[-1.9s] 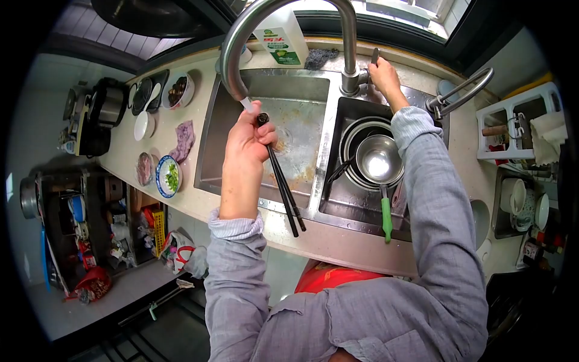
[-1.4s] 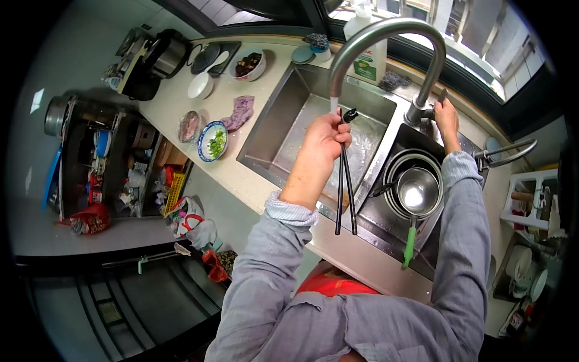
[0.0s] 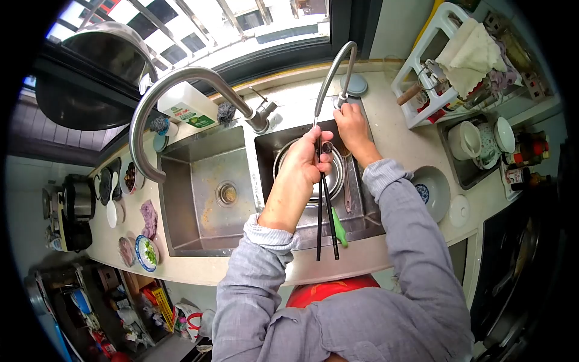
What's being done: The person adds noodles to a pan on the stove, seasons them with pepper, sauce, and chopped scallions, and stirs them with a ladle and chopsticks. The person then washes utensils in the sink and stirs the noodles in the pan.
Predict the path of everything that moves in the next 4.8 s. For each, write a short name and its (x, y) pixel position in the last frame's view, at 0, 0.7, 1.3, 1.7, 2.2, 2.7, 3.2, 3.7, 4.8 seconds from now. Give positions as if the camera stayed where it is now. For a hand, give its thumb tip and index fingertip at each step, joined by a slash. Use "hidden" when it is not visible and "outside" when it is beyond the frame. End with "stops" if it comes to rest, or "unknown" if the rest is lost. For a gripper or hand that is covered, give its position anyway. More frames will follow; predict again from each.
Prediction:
black chopsticks: (324, 197) (244, 256) (258, 239) (244, 236) (246, 244) (296, 299) (402, 309) (492, 290) (525, 313)
steel scoop with green handle: (332, 195) (317, 182) (251, 196) (304, 163) (321, 189) stops
left hand: (316, 127)/(326, 135) (223, 210)/(223, 214) (239, 195)/(239, 200) (224, 206)/(222, 211) (219, 202)/(224, 209) (158, 206)/(162, 206) (298, 183)/(299, 175) (474, 69)/(463, 57) (511, 288)/(518, 283)
right hand: (340, 117)/(339, 115) (333, 219)/(337, 204) (297, 265)/(281, 241) (318, 244)/(318, 218) (259, 276)/(252, 255) (319, 300)/(306, 296) (426, 313)/(410, 307) (493, 296)/(492, 293) (525, 308)/(525, 307)

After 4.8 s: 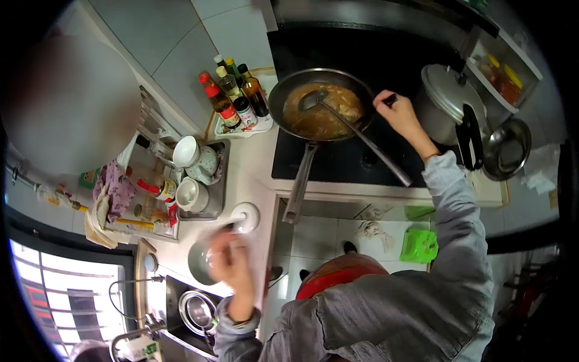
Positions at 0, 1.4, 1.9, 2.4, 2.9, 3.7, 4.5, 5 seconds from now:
black chopsticks: (387, 100) (337, 98) (336, 97) (326, 83) (353, 105) (381, 106) (347, 82) (345, 85)
long steel ladle: (348, 127) (291, 158) (211, 315) (213, 334) stops
left hand: (230, 241)/(223, 231) (312, 217)/(310, 197) (245, 345)/(240, 327) (229, 350)/(232, 347) (223, 348)/(219, 351) (372, 164)/(378, 154) (298, 218)/(295, 214) (213, 274)/(217, 271)
right hand: (378, 103)/(377, 103) (342, 83)/(345, 87) (337, 85)/(343, 89) (326, 86)/(330, 80) (366, 101)/(369, 103) (389, 102)/(387, 104) (353, 63)/(357, 70) (350, 66)/(354, 78)

